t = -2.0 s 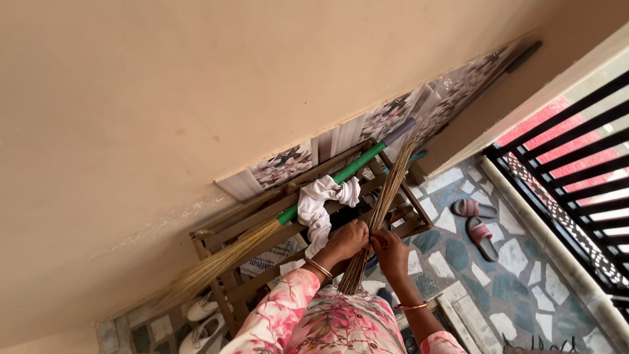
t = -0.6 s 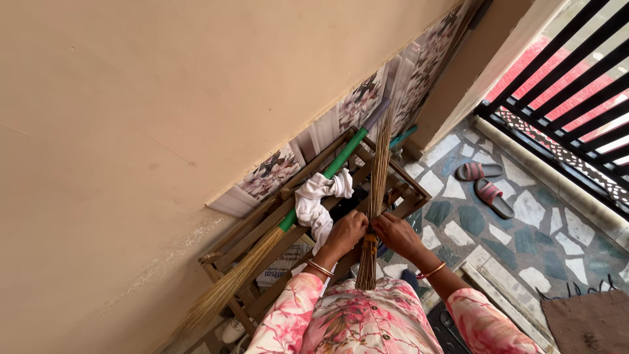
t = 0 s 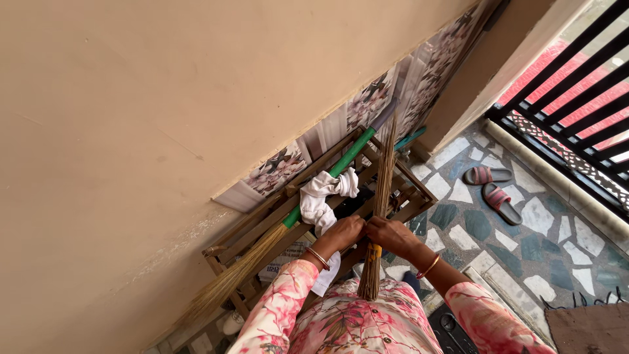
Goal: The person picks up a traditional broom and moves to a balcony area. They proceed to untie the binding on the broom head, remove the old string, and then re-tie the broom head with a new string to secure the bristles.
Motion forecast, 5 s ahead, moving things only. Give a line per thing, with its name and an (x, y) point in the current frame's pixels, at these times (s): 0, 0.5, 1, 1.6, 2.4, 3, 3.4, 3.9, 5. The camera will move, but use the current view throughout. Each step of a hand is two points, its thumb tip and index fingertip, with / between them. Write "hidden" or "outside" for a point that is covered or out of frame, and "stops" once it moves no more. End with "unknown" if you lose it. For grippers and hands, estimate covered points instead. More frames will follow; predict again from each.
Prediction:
stick broom with yellow band: (381, 205) (373, 199) (380, 203) (389, 199) (386, 200) (383, 196) (388, 194) (393, 192) (406, 201)
left hand: (361, 230)/(361, 225) (363, 235)/(361, 229) (369, 233)/(367, 231) (375, 233)/(373, 229) (374, 240)/(371, 235) (369, 239)/(370, 235) (376, 236)/(371, 233) (375, 230)/(374, 227) (404, 233)/(407, 230)
right hand: (372, 234)/(368, 230) (372, 237)/(370, 229) (373, 247)/(378, 236) (377, 241)/(384, 234) (378, 243)/(382, 236) (379, 245)/(380, 237) (384, 238)/(384, 234) (395, 239)/(390, 233) (414, 215)/(412, 216)

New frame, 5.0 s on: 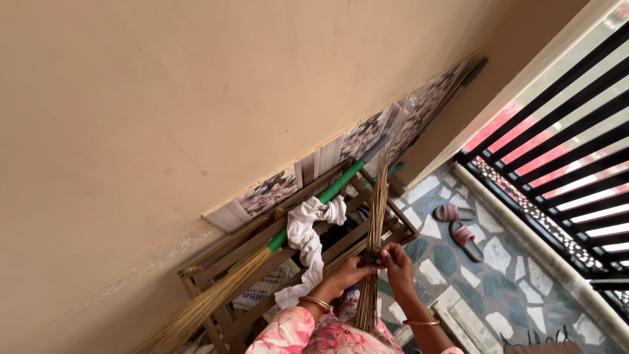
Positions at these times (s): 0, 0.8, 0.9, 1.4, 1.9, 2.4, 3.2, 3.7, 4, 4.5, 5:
stick broom with yellow band: (375, 236) (405, 188) (405, 186) (411, 185) (419, 173) (417, 179) (402, 178) (397, 181) (394, 177) (412, 173) (404, 174)
black and white string: (371, 257) (392, 234) (393, 233) (393, 233) (394, 226) (393, 225) (387, 221) (384, 215) (386, 212) (396, 211) (390, 210)
left hand: (375, 268)/(378, 265) (385, 226)/(387, 230) (385, 226)/(385, 229) (385, 226)/(387, 225) (394, 227)/(389, 218) (395, 225)/(390, 220) (373, 213)/(382, 216) (363, 207)/(386, 219) (375, 211)/(380, 211) (394, 234)/(396, 204) (392, 220)/(390, 209)
right hand: (383, 250)/(382, 251) (408, 238)/(414, 234) (410, 237)/(418, 234) (410, 231)/(406, 242) (402, 237)/(411, 233) (405, 232)/(409, 231) (395, 221)/(396, 221) (408, 208)/(408, 193) (405, 216)/(413, 211) (404, 234)/(413, 232) (396, 236)/(401, 232)

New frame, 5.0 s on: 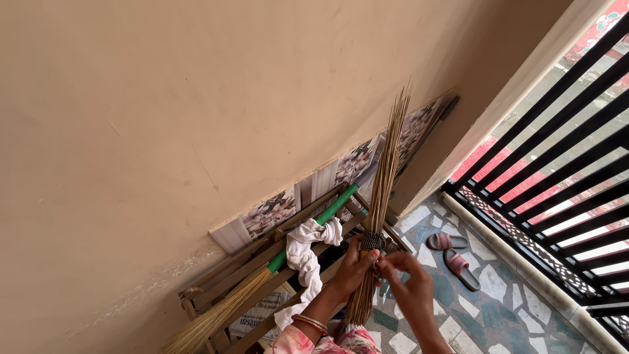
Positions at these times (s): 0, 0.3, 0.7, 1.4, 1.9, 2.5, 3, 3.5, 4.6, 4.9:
stick broom with yellow band: (379, 206) (389, 217) (392, 218) (389, 219) (403, 222) (407, 242) (400, 246) (405, 248) (396, 257) (402, 255)
black and white string: (371, 242) (375, 253) (376, 256) (381, 254) (385, 263) (390, 275) (385, 277) stops
left hand: (374, 250)/(372, 241) (379, 262)/(375, 241) (379, 270)/(377, 251) (373, 257)/(383, 245) (381, 272)/(389, 255) (394, 295)/(396, 271) (392, 298)/(384, 263) (398, 303)/(383, 266) (395, 297)/(380, 268) (396, 299)/(377, 265)
right hand: (380, 266)/(385, 262) (385, 261)/(389, 257) (397, 250)/(404, 246) (403, 263)/(409, 260) (402, 266)/(401, 254) (412, 249)/(407, 252) (408, 267)/(405, 260) (397, 282)/(401, 273) (398, 276)/(398, 270) (401, 277)/(399, 273)

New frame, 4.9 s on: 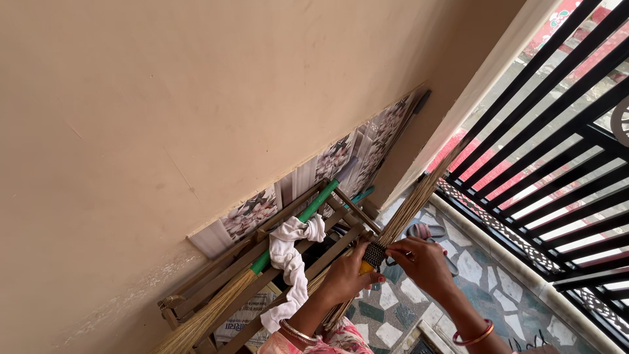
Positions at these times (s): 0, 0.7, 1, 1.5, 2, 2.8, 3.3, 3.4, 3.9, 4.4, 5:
stick broom with yellow band: (393, 232) (384, 235) (385, 233) (390, 229) (393, 234) (401, 245) (381, 226) (378, 226) (371, 240) (371, 231) (381, 229)
black and white string: (374, 255) (374, 251) (372, 250) (376, 255) (378, 259) (386, 269) (366, 254) (363, 255) (358, 260) (356, 248) (361, 249)
left hand: (385, 275)/(367, 241) (382, 276)/(356, 239) (379, 274)/(356, 236) (387, 268)/(385, 249) (384, 293)/(384, 258) (389, 300)/(382, 287) (371, 277)/(361, 257) (369, 278)/(358, 255) (357, 283)/(336, 246) (348, 266)/(333, 232) (344, 263)/(336, 229)
right hand: (391, 253)/(389, 250) (388, 249)/(391, 249) (388, 247)/(388, 244) (390, 251)/(393, 242) (400, 249)/(401, 246) (406, 228)/(410, 230) (378, 254)/(383, 248) (377, 249)/(381, 243) (370, 255)/(374, 253) (369, 245)/(374, 244) (375, 249)/(379, 249)

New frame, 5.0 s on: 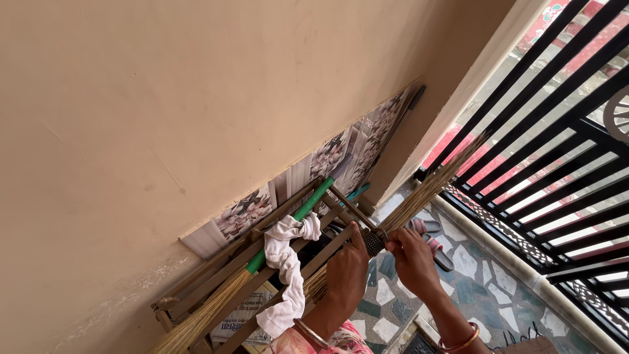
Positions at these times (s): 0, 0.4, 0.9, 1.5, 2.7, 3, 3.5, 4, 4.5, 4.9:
stick broom with yellow band: (393, 222) (389, 238) (394, 227) (391, 230) (304, 220) (268, 247) (226, 278) (167, 345) outside outside
black and white string: (374, 242) (375, 253) (385, 250) (374, 255) (299, 256) (272, 293) (245, 343) outside outside outside
small bundle of broom sticks: (316, 280) (316, 280) (316, 280) (316, 280) (316, 280) (316, 280) (257, 248) (216, 289) outside outside
left hand: (356, 256)/(347, 222) (373, 272)/(359, 234) (389, 275)/(393, 273) (377, 277)/(366, 258) (315, 274)/(307, 269) (295, 302)/(286, 294) (267, 352)/(254, 335) outside outside outside
right hand: (388, 242)/(392, 242) (422, 219)/(408, 212) (414, 249)/(396, 245) (402, 242)/(411, 253) (367, 270)/(366, 268) (341, 254)/(342, 249) (322, 235)/(316, 231) (329, 220)/(328, 217) (318, 239)/(325, 235) (296, 222)/(301, 217)

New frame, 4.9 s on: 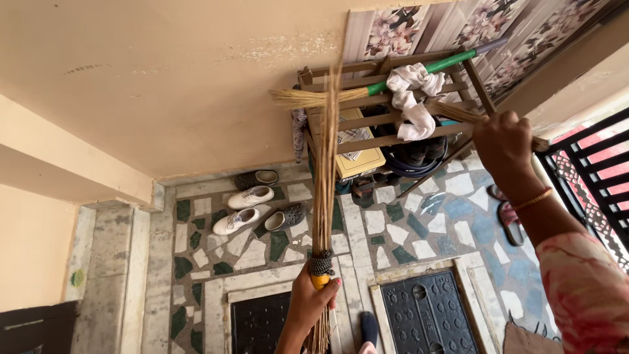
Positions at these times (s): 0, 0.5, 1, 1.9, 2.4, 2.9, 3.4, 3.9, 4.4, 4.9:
stick broom with yellow band: (323, 211) (314, 218) (267, 252) (233, 254) (239, 259) (255, 257) (268, 195) (276, 179) (286, 171) (306, 172)
black and white string: (320, 264) (328, 274) (294, 300) (259, 285) (251, 285) (258, 283) (270, 225) (275, 204) (283, 191) (297, 190)
small bundle of broom sticks: (477, 120) (443, 177) (330, 262) (274, 237) (287, 240) (288, 235) (296, 179) (304, 160) stops
left hand: (339, 279)/(331, 269) (349, 281)/(338, 269) (314, 303)/(305, 294) (275, 282)/(267, 279) (266, 287)/(260, 285) (269, 288)/(265, 285) (278, 228)/(274, 226) (282, 208)/(280, 206) (288, 200)/(289, 197) (299, 199)/(296, 197)
right hand: (487, 130)/(495, 128) (452, 200)/(455, 196) (369, 282)/(368, 272) (316, 274)/(320, 266) (318, 274)/(325, 270) (311, 270)/(319, 269) (316, 208)/(319, 206) (320, 184)/(323, 179) (296, 184)/(294, 182) (318, 188)/(321, 187)

